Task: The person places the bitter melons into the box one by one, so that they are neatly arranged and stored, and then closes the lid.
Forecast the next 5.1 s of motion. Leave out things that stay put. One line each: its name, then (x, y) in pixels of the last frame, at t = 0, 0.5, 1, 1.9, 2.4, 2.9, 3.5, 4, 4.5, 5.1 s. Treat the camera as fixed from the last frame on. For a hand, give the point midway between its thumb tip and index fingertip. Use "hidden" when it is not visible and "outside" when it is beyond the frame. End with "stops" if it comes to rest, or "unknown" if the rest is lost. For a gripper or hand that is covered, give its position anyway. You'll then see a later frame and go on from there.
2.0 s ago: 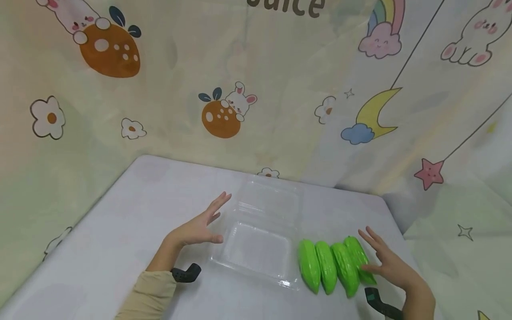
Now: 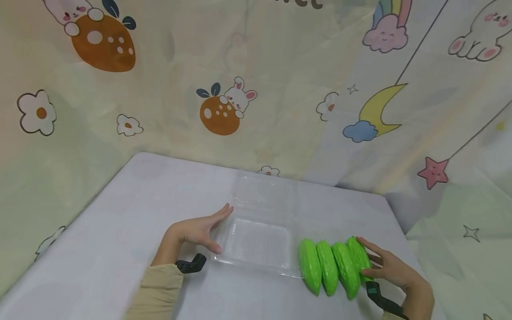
green bitter melon: (359, 258) (359, 257) (358, 256) (365, 255) (368, 246) (358, 234) (336, 223) (314, 218) (299, 221) (283, 223)
right hand: (362, 255) (362, 256) (361, 256) (368, 253) (370, 243) (361, 230) (338, 222) (317, 217) (301, 219) (284, 221)

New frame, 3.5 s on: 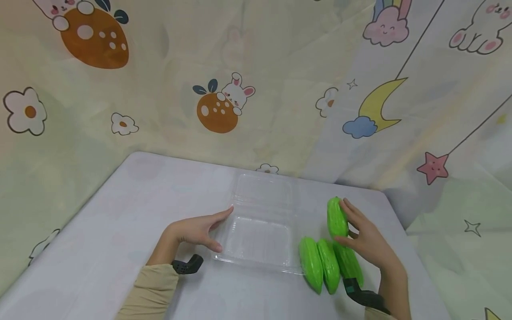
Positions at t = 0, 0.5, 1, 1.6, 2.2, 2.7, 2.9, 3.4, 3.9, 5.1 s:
green bitter melon: (338, 221) (315, 217) (300, 219) (284, 222) (253, 223) (243, 222) (242, 223) (242, 225) (242, 227) (239, 231)
right hand: (339, 219) (318, 216) (302, 218) (285, 220) (254, 219) (243, 217) (242, 218) (241, 220) (241, 222) (239, 226)

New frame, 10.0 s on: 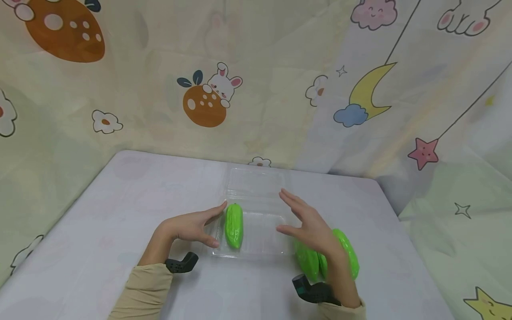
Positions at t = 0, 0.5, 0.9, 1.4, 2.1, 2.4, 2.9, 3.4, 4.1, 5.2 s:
green bitter melon: (346, 252) (346, 252) (346, 252) (346, 252) (346, 252) (343, 254) (341, 248) (340, 244) stops
right hand: (279, 211) (315, 215) (344, 224) (349, 235) (347, 249) (347, 248) (346, 243) (345, 239) stops

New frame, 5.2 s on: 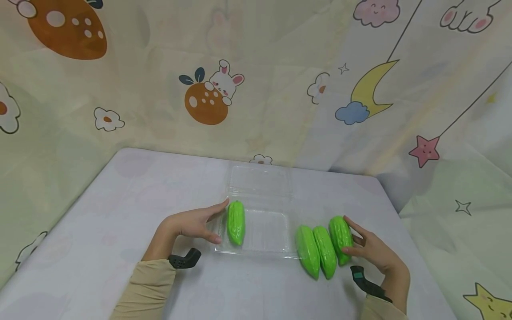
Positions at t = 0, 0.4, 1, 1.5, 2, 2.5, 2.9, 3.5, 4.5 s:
green bitter melon: (341, 240) (342, 238) (342, 235) (340, 231) (335, 228) (330, 225) (324, 224) (317, 222) (305, 219)
right hand: (346, 234) (348, 232) (348, 229) (344, 226) (339, 223) (334, 220) (327, 218) (320, 216) (307, 213)

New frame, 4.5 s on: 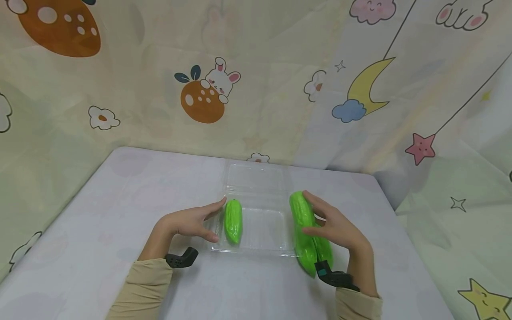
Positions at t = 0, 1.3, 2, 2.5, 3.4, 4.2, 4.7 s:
green bitter melon: (302, 217) (278, 215) (265, 216) (259, 219) (254, 221) stops
right hand: (304, 212) (280, 211) (266, 211) (259, 213) (253, 216) stops

